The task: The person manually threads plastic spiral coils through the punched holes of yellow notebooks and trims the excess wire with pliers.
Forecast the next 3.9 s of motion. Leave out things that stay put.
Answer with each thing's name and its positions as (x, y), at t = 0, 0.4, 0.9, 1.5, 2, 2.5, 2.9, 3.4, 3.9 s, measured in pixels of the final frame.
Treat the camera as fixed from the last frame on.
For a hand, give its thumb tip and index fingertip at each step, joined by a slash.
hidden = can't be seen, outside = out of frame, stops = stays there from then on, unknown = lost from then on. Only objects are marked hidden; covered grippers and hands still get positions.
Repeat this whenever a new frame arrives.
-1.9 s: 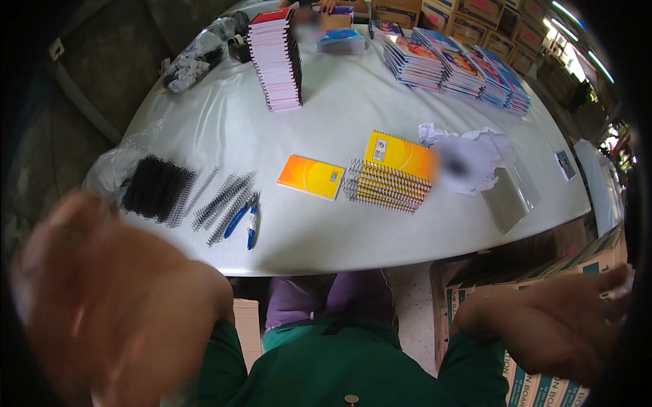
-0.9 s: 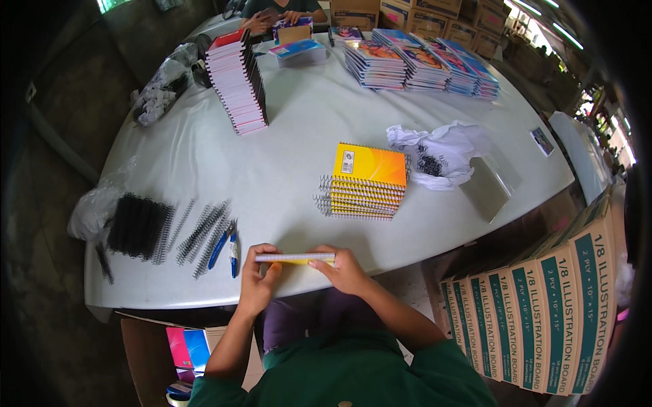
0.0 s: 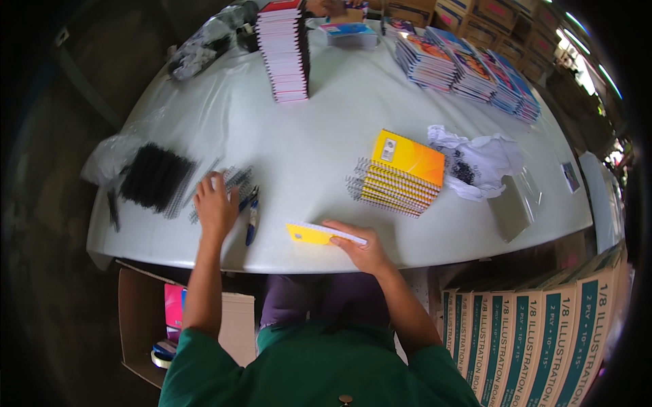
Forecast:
yellow-orange notebook: (324, 235) (328, 226) (328, 223) (329, 226) (324, 224) (325, 224) (328, 223) (324, 228) (324, 248)
black spiral coil: hidden hidden hidden hidden (229, 190) (286, 203) (282, 213) (273, 207) (277, 219)
left hand: (237, 195)/(232, 181) (207, 169)/(203, 170) (222, 180)/(214, 176) (198, 164)/(189, 164) (218, 179)/(217, 178) (279, 207)/(275, 216) (274, 206)/(266, 231) (283, 209)/(277, 199) (309, 272)/(294, 232)
right hand: (333, 239)/(326, 223) (337, 234)/(330, 219) (337, 231)/(330, 215) (327, 233)/(317, 215) (327, 233)/(317, 214) (334, 232)/(328, 215) (338, 231)/(331, 214) (335, 236)/(328, 220) (333, 254)/(323, 238)

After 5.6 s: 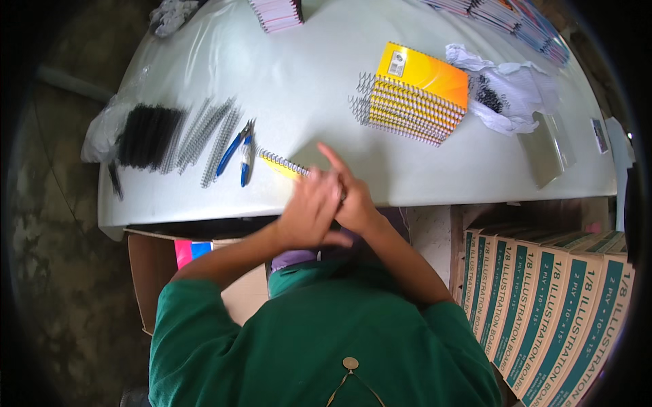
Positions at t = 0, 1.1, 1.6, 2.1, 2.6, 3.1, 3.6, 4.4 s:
yellow-orange notebook: (290, 170) (404, 57) (427, 73) (427, 73) (426, 76) (424, 75) (424, 74) (428, 71)
black spiral coil: (290, 165) (421, 46) (427, 54) (430, 55) (430, 58) (428, 57) (428, 55) hidden
left hand: (346, 247)/(338, 187) (367, 84)/(365, 61) (382, 59)/(372, 69) (379, 62)/(370, 73) (359, 71)/(370, 102) (353, 74)/(376, 81) (362, 76)/(373, 81) (140, 262)/(133, 262)
right hand: (313, 197)/(322, 145) (454, 128)/(488, 109) (460, 99)/(463, 89) (457, 105)/(467, 105) (457, 108)/(458, 97) (463, 114)/(458, 98) (464, 116)/(465, 99) (307, 188)/(305, 172)

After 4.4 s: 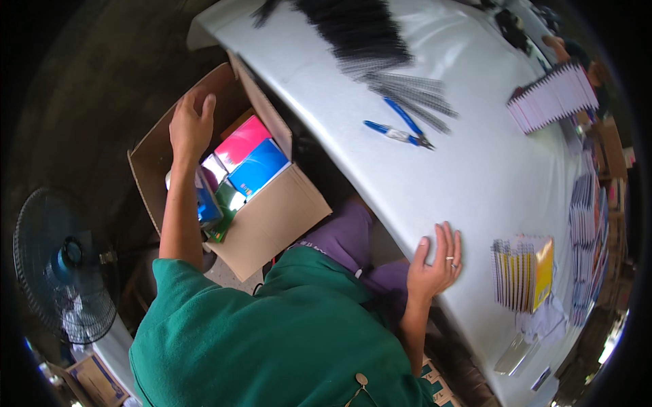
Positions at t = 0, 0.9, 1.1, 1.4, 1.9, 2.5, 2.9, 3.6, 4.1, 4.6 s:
stack of unbound yellow notebooks: hidden (245, 119) (245, 119) (245, 119) (245, 119) (242, 118) (237, 110) (518, 131) (516, 182) (516, 182)
yellow-orange notebook: hidden hidden hidden hidden hidden hidden hidden (496, 100) (530, 185) (483, 260)
left hand: (214, 98)/(205, 89) (229, 108)/(229, 111) (223, 112)/(228, 117) (219, 118)/(227, 123) (231, 115)/(239, 119) (245, 109)/(248, 112) (228, 101)/(234, 103) (483, 78)/(489, 94) (494, 197)/(502, 139) (462, 254)/(495, 232)
right hand: (428, 239)/(439, 228) (387, 220)/(419, 191) (387, 222)/(419, 194) (388, 223)/(421, 196) (387, 220)/(422, 193) (387, 217)/(422, 190) (389, 214)/(423, 186) (404, 258)/(421, 232) (439, 306)/(453, 292) (479, 264)/(489, 247)

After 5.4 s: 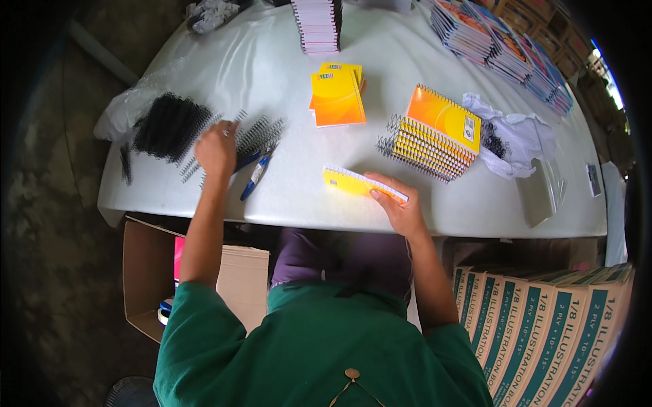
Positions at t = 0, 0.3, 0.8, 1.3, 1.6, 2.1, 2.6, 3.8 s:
yellow-orange notebook: (363, 184) (366, 177) (362, 181) (354, 197) (350, 206) (344, 224) (344, 223) (364, 211)
black spiral coil: (235, 122) (283, 133) (315, 153) (312, 174) (316, 181) (295, 189) (292, 171) (298, 174)
left hand: (235, 125)/(226, 127) (283, 137)/(280, 139) (319, 161)/(313, 161) (313, 191)/(315, 172) (327, 193)/(325, 147) (319, 266)/(309, 220) (341, 259)/(331, 195) (361, 221)/(368, 205)
right hand: (373, 194)/(367, 176) (374, 188)/(371, 170) (371, 192)/(366, 176) (361, 206)/(355, 189) (361, 212)/(351, 194) (347, 220)/(339, 203) (340, 225)/(335, 202) (339, 210)/(365, 165)

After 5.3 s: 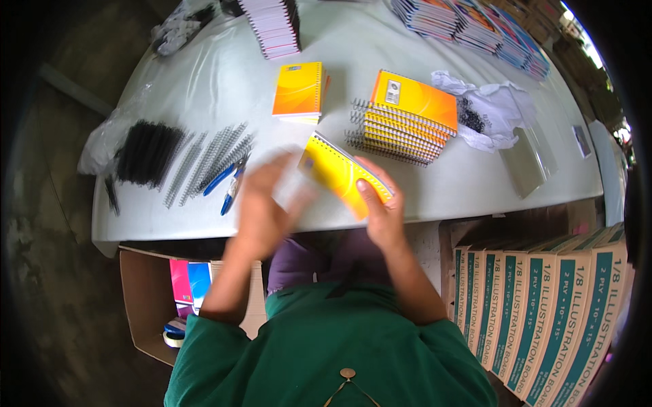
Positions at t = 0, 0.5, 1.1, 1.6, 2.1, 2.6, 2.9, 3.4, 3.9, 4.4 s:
yellow-orange notebook: (344, 175) (334, 174) (339, 172) (336, 176) (329, 203) (310, 223) (314, 228) (304, 219) (290, 196) (328, 208)
black spiral coil: hidden (224, 120) (289, 166) (275, 156) (273, 180) (277, 201) (290, 211) (289, 201) (288, 190) (262, 181)
left hand: (301, 192)/(290, 157) (222, 132)/(222, 132) (285, 162)/(282, 166) (288, 159)/(284, 146) (315, 240)/(302, 191) (309, 247)/(267, 191) (311, 240)/(275, 189) (328, 245)/(296, 192) (332, 259)/(326, 213) (326, 213)/(334, 199)
right hand: (358, 182)/(354, 161) (347, 182)/(338, 164) (347, 181)/(339, 162) (345, 185)/(337, 167) (337, 210)/(328, 191) (318, 226)/(306, 209) (318, 225)/(307, 203) (309, 225)/(302, 192) (310, 208)/(320, 161) (311, 205)/(325, 161)

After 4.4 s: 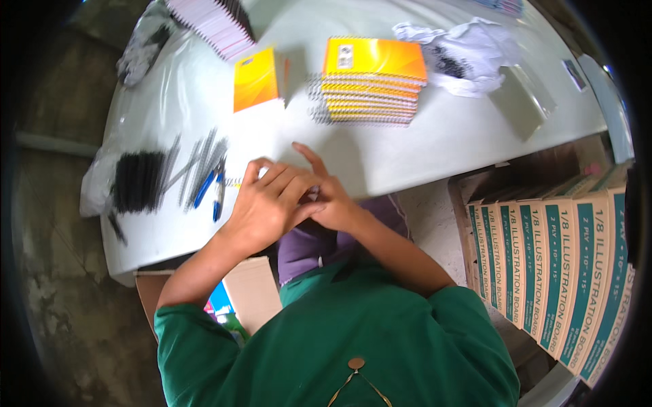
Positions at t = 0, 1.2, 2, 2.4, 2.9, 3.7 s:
yellow-orange notebook: (311, 193) (385, 51) (369, 58) stops
black spiral coil: (236, 183) (379, 34) (371, 38) stops
yellow notebook cover with white underside: hidden outside outside outside outside (237, 45)
left hand: (308, 200)/(312, 183) (373, 69)/(378, 46) (292, 91)/(257, 64) (287, 28)/(281, 15) (320, 12)/(298, 4) (237, 15)/(241, 11)
right hand: (296, 194)/(295, 146) (436, 73)/(446, 61) (322, 140)/(321, 125) (256, 125)/(242, 108) (245, 150)/(239, 139) (256, 126)/(248, 114)

